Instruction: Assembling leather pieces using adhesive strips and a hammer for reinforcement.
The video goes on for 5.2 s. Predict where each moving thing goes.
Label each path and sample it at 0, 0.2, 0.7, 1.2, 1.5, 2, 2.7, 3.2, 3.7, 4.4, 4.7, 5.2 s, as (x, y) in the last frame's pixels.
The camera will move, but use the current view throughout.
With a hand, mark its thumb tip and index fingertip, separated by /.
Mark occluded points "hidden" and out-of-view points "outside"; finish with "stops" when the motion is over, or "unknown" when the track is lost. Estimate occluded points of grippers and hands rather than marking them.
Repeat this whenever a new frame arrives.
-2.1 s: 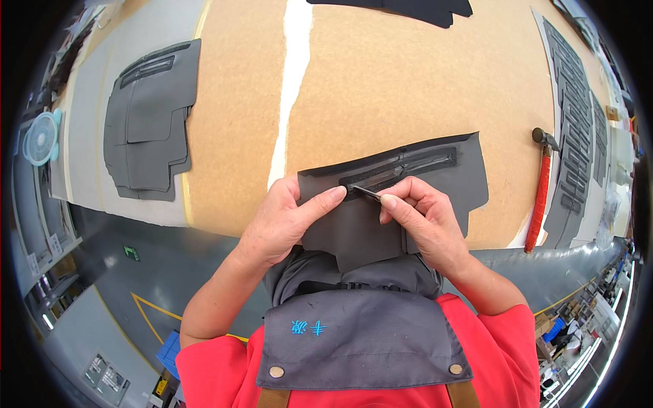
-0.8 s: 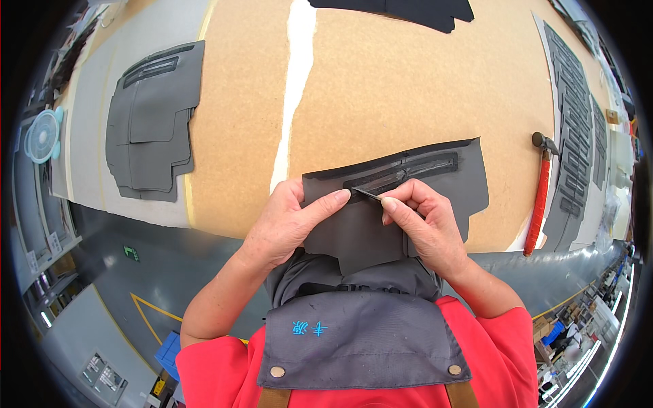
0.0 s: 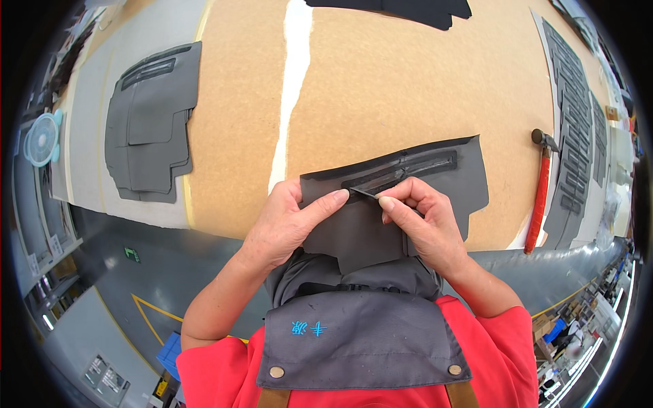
dark gray leather panel with slot: (387, 195) (387, 195) (387, 194) (366, 196) (365, 205) (377, 236) (365, 196) stops
metal thread snips: (373, 197) (373, 196) (444, 161) (498, 134) stops
right hand: (383, 200)/(382, 204) (382, 200)/(381, 203) (450, 148)/(470, 114) (442, 168)/(436, 154) (448, 170)/(428, 159) (496, 201)/(456, 168) (431, 166)/(441, 162) (431, 166)/(441, 170) (437, 166)/(443, 171) (430, 166)/(440, 170) (437, 165)/(451, 165) (437, 161)/(452, 166)

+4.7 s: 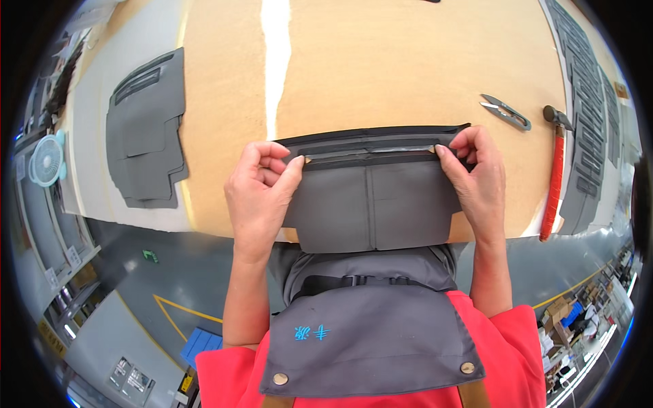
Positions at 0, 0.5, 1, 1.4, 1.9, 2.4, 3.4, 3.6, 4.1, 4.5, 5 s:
left hand: (297, 159)/(283, 154) (300, 155)/(283, 154) (297, 146)/(284, 144) (303, 152)/(287, 142) (302, 149)/(290, 143) (292, 141)/(287, 136) (310, 163)/(286, 121) (299, 176)/(292, 148) (301, 181)/(307, 157) (297, 185)/(307, 159) (298, 185)/(311, 157)
right hand: (441, 149)/(456, 149) (441, 145)/(457, 150) (442, 137)/(454, 139) (442, 138)/(452, 133) unknown

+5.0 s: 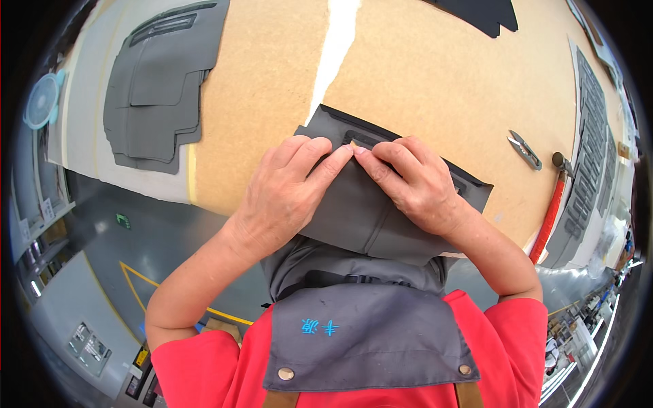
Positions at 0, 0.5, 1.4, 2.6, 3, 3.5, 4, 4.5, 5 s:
dark gray leather panel with slot: (386, 192) (386, 190) (385, 190) (377, 185) (371, 187) (369, 187) (370, 188) (363, 188) (357, 187)
left hand: (321, 173)/(346, 148) (305, 181)/(341, 153) (299, 181)/(338, 153) (287, 166)/(325, 135) (304, 166)/(334, 134) (319, 171)/(348, 139) (329, 177)/(352, 145) (324, 178)/(349, 149) (326, 184)/(352, 153)
right hand: (381, 174)/(365, 149) (385, 181)/(361, 151) (384, 185)/(361, 152) (368, 168)/(350, 138) (376, 163)/(360, 140) (385, 165)/(369, 144) (388, 169)/(380, 152) (386, 175)/(373, 156) (387, 177)/(374, 161)

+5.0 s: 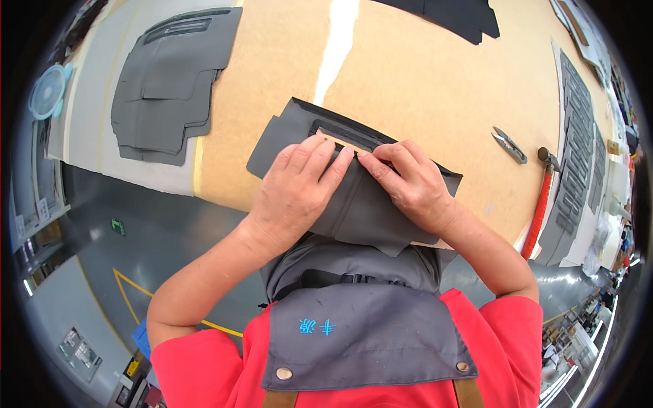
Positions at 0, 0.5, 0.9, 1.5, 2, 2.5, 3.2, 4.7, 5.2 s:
left hand: (324, 179)/(348, 149) (333, 187)/(358, 156) (337, 192)/(362, 162) (336, 197)/(366, 168) (332, 199)/(369, 173) (343, 204)/(373, 173) (357, 212)/(384, 181) (369, 226)/(396, 196) (370, 227)/(395, 197)
right hand: (381, 173)/(369, 157) (389, 181)/(376, 160) (393, 184)/(379, 164) (397, 193)/(383, 168) (401, 197)/(389, 174) (405, 200)/(393, 179) (412, 206)/(402, 188) (416, 213)/(414, 199) (415, 219)/(411, 204)

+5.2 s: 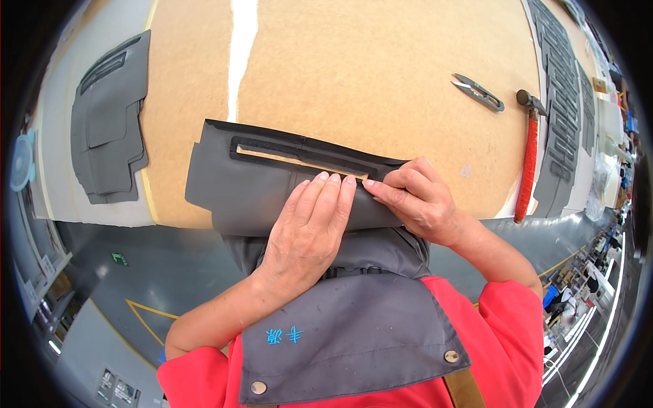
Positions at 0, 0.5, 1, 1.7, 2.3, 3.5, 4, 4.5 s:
dark gray leather panel with slot: (294, 184) (293, 186) (292, 187) (289, 185) (272, 132) (295, 91) stops
left hand: (330, 216)/(349, 178) (333, 217)/(358, 182) (324, 217)/(355, 185) (316, 213)/(346, 181) (240, 114)/(253, 93) (231, 134)/(225, 130) (232, 134)/(226, 125) (233, 144)/(231, 133)
right hand: (381, 197)/(368, 182) (393, 204)/(376, 183) (393, 205)/(378, 181) (393, 198)/(374, 178) (395, 144)/(394, 127) (267, 134)/(271, 125) (266, 134)/(253, 129) (276, 143)/(250, 129)

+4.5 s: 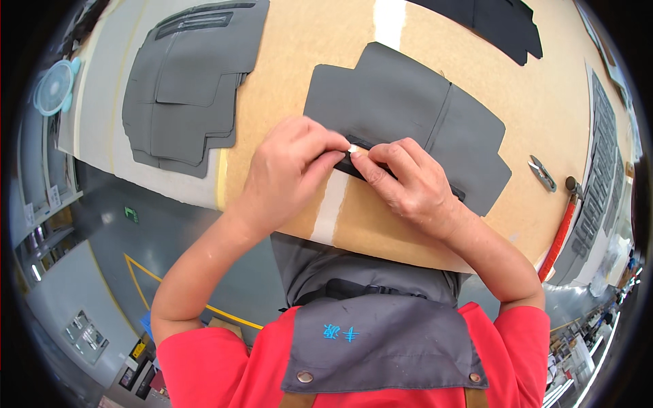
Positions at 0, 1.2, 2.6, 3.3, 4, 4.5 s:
left hand: (334, 156)/(337, 145) (308, 180)/(339, 155) (329, 179)/(355, 152) (338, 186)/(361, 157) (339, 193)/(365, 164) (348, 204)/(375, 175)
right hand: (377, 169)/(362, 149) (380, 182)/(361, 151) (394, 180)/(375, 160) (403, 187)/(389, 173) (403, 192)/(394, 174) (410, 198)/(401, 180)

